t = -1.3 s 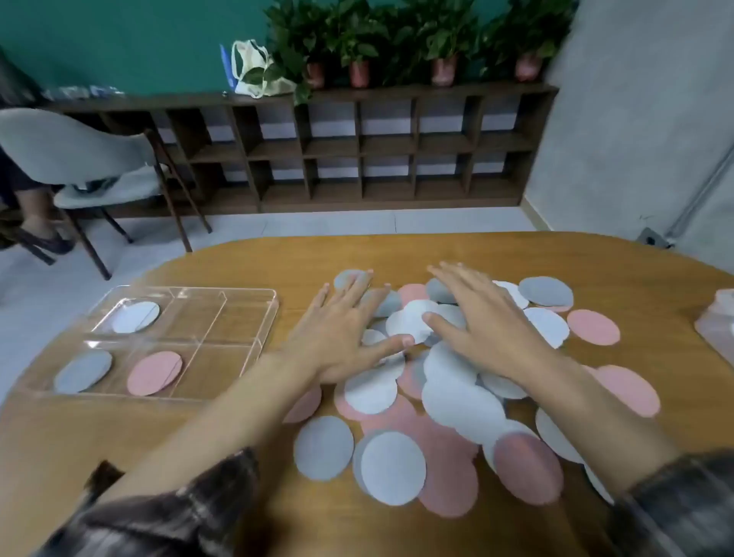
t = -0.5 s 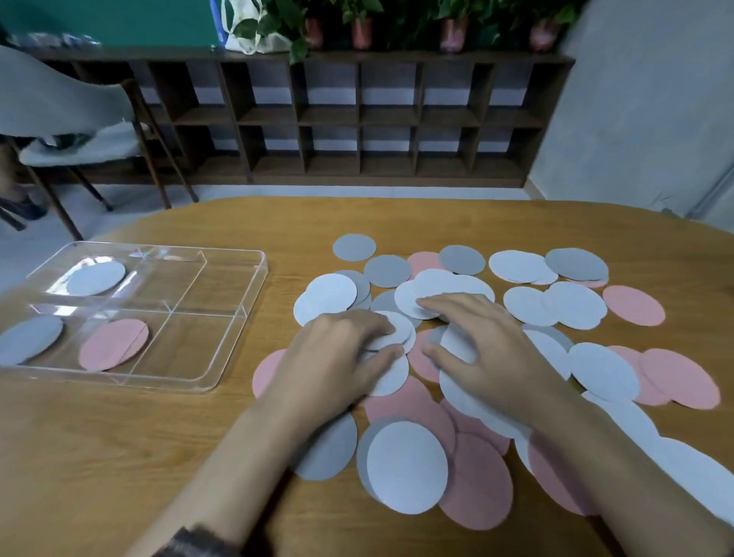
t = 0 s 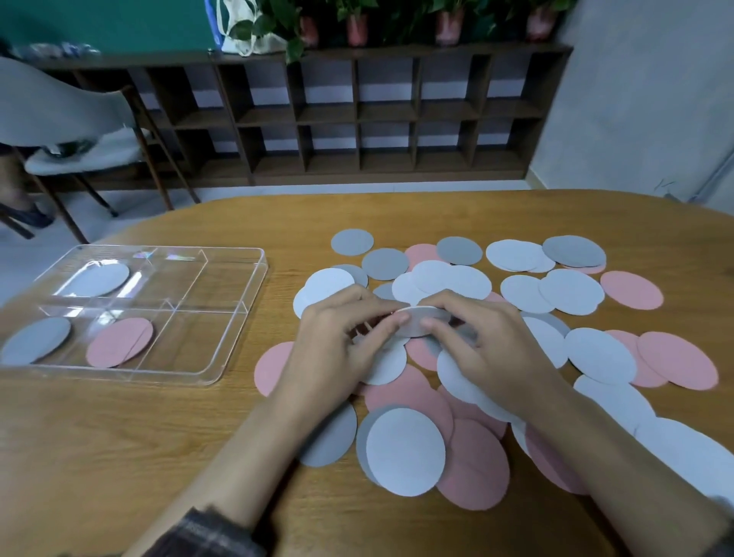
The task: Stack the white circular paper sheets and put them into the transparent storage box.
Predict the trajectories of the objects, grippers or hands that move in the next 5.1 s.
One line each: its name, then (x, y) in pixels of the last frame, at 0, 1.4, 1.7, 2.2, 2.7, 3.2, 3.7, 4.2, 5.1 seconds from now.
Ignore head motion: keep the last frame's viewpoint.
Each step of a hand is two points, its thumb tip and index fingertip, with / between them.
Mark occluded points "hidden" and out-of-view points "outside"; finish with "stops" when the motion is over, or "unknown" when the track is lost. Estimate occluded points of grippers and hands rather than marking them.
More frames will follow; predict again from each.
white paper circle: (384, 362) (384, 362) (374, 359) (363, 348) (401, 324) hidden hidden hidden hidden
white paper circle: (405, 451) (405, 451) (405, 451) (405, 451) (405, 451) (405, 451) (405, 453) (410, 399) hidden
left hand: (399, 315)/(404, 310) (384, 308)/(386, 304) (407, 340)/(387, 324) (391, 334)/(385, 334) (383, 314)/(378, 315) (401, 332)/(384, 327) (419, 446)/(423, 400) (409, 380)/(398, 366) (377, 310)/(368, 304)
right hand: (431, 320)/(427, 326) (431, 313)/(414, 292) (438, 315)/(421, 305) (445, 311)/(430, 302) (441, 310)/(418, 299) (434, 322)/(416, 314) (442, 315)/(427, 307) (439, 315)/(415, 305) (439, 319)/(417, 301)

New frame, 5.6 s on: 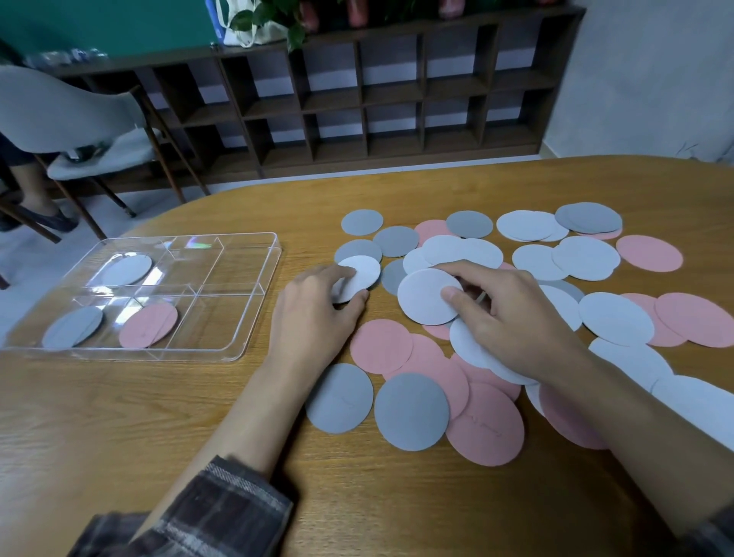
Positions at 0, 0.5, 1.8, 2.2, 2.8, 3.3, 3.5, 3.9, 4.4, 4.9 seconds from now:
stack of white paper circles: (429, 296) (447, 280) (434, 289) (437, 286) (450, 272) (420, 289) (417, 289) (436, 287) (530, 282) (528, 271)
white paper circle: (358, 273) (390, 275) hidden hidden hidden hidden hidden hidden hidden hidden
white paper circle: (323, 279) (323, 279) (363, 293) (372, 275) (390, 288) hidden hidden hidden hidden hidden
left hand: (363, 292)/(353, 272) (368, 271)/(375, 276) (383, 302)/(369, 280) (363, 270)/(368, 277) (370, 264)/(382, 272) (395, 280)/(401, 271) (396, 279)/(402, 266) (412, 284)/(414, 266) (500, 353)/(479, 310) (478, 331)/(490, 311)
right hand: (451, 287)/(430, 273) (467, 272)/(452, 255) (456, 280)/(437, 263) (460, 276)/(443, 259) (475, 263)/(458, 241) (458, 276)/(425, 256) (435, 288)/(424, 250) (459, 278)/(442, 264) (559, 275)/(543, 255) (556, 268)/(540, 249)

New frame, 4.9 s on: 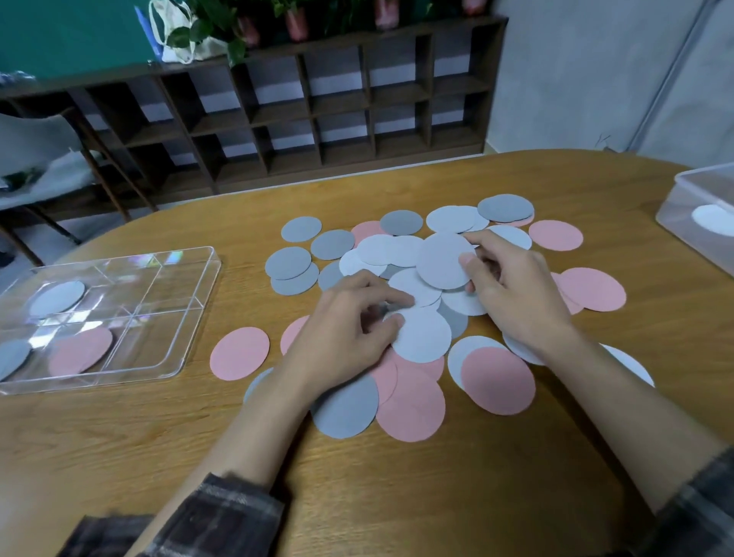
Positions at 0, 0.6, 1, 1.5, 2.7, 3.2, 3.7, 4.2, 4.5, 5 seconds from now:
stack of white paper circles: (445, 261) (424, 274) (414, 281) (420, 278) (425, 275) (410, 281) (423, 274) (434, 267) (434, 267) (415, 287)
white paper circle: (421, 335) (421, 335) (421, 335) (421, 335) (421, 335) (421, 335) (421, 335) (406, 331) (404, 324) hidden
left hand: (404, 320)/(413, 300) (403, 293)/(387, 320) (384, 292)/(389, 269) (404, 284)/(392, 266) (386, 279)/(388, 259) (388, 276)/(382, 260) (406, 290)/(390, 258) (416, 337)/(402, 302) (398, 309)/(394, 300) (393, 283)/(392, 278)
right hand: (466, 255)/(453, 240) (449, 268)/(431, 252) (441, 274)/(416, 252) (439, 272)/(424, 242) (450, 264)/(432, 234) (430, 272)/(421, 239) (446, 269)/(430, 243) (456, 264)/(441, 239) (457, 264)/(444, 228) (446, 270)/(420, 242)

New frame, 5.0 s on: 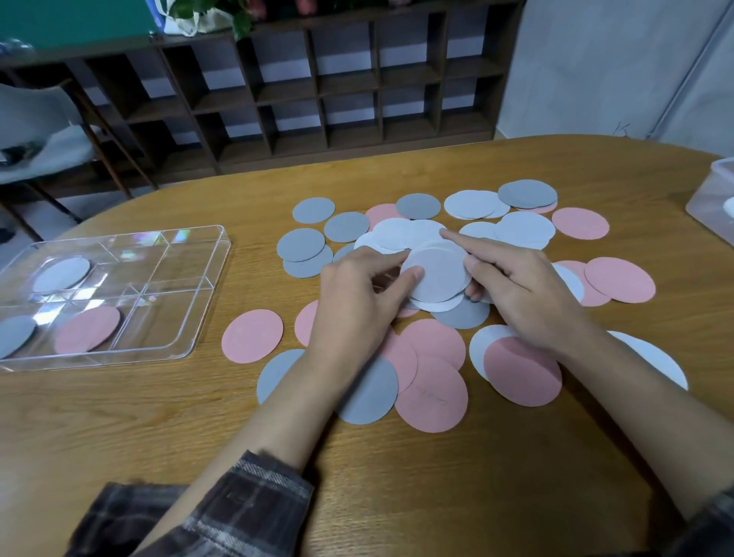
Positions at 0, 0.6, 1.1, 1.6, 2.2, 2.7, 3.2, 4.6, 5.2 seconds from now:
stack of white paper circles: (437, 272) (437, 272) (471, 242) (453, 251) (434, 268) (445, 265) (455, 256) (435, 266) (453, 256)
white paper circle: (437, 297) (437, 297) (435, 289) (436, 272) hidden hidden hidden hidden hidden
white paper circle: (369, 242) (369, 242) (369, 242) (369, 242) (369, 242) (369, 242) (382, 257) hidden hidden
left hand: (414, 267)/(412, 262) (420, 264)/(402, 273) (445, 307)/(422, 278) (411, 267)/(412, 265) (413, 263)/(408, 260) (411, 264)/(400, 248) (389, 265)/(374, 244) (417, 262)/(406, 254) (417, 260)/(411, 239)
right hand: (470, 255)/(444, 225) (459, 261)/(446, 222) (500, 234)/(485, 202) (480, 247)/(459, 212) (451, 264)/(447, 220) (463, 258)/(453, 244) (475, 250)/(465, 232) (463, 258)/(448, 218) (474, 252)/(461, 234)

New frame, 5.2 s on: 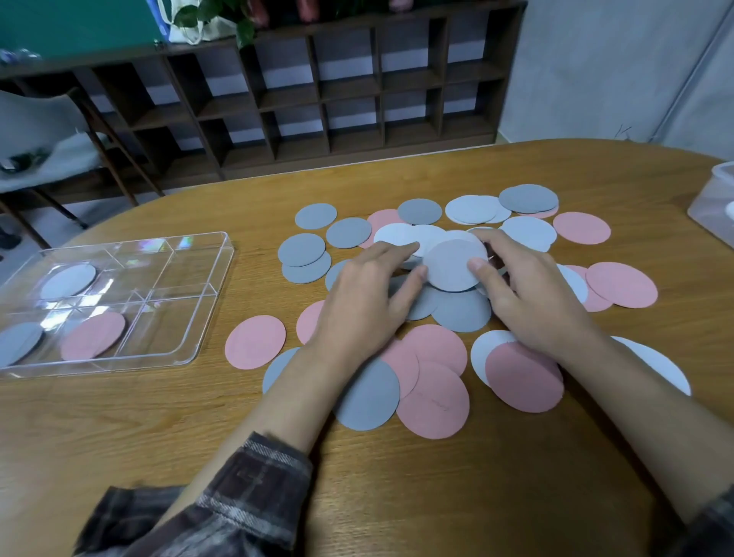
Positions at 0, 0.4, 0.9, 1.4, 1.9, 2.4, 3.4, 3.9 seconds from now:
stack of white paper circles: (454, 262) (482, 247) (478, 247) (469, 251) (443, 268) (447, 262) (458, 256) (459, 255)
white paper circle: (427, 238) (429, 240) (423, 245) (419, 260) hidden hidden hidden hidden
white paper circle: (393, 234) (393, 234) (393, 234) (393, 234) (393, 234) (393, 234) (395, 256) (388, 243)
left hand: (419, 266)/(413, 245) (429, 263)/(425, 226) (420, 250)/(416, 264) (399, 253)/(405, 252) (418, 261)/(422, 246) (424, 256)/(419, 242) (425, 260)/(383, 248) (392, 239)/(373, 269)
right hand: (474, 258)/(461, 240) (504, 246)/(498, 225) (501, 247)/(493, 226) (490, 250)/(477, 221) (474, 257)/(455, 224) (468, 261)/(458, 229) (479, 254)/(469, 223) (482, 253)/(471, 222)

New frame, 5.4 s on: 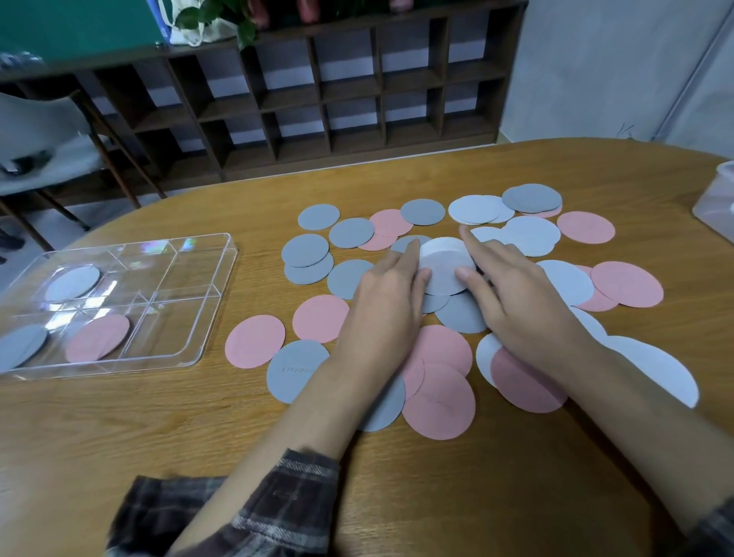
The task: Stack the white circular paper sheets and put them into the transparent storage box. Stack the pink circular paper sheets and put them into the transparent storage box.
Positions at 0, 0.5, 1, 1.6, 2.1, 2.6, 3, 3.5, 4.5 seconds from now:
stack of white paper circles: (445, 266) (423, 297) (245, 343) (74, 293) (114, 267) (121, 276) stops
left hand: (423, 264)/(421, 235) (405, 304)/(403, 282) (220, 357)/(208, 337) (29, 298)/(26, 290) (72, 257)/(75, 267) (92, 263)/(87, 256) (137, 273)/(138, 239) (329, 259)/(330, 229) (583, 320)/(558, 294)
right hand: (463, 265)/(463, 224) (448, 303)/(445, 275) (267, 344)/(263, 318) (85, 280)/(82, 266) (118, 251)/(132, 248) (122, 254)/(131, 243) (171, 254)/(170, 231) (399, 249)/(385, 225) (600, 271)/(586, 259)

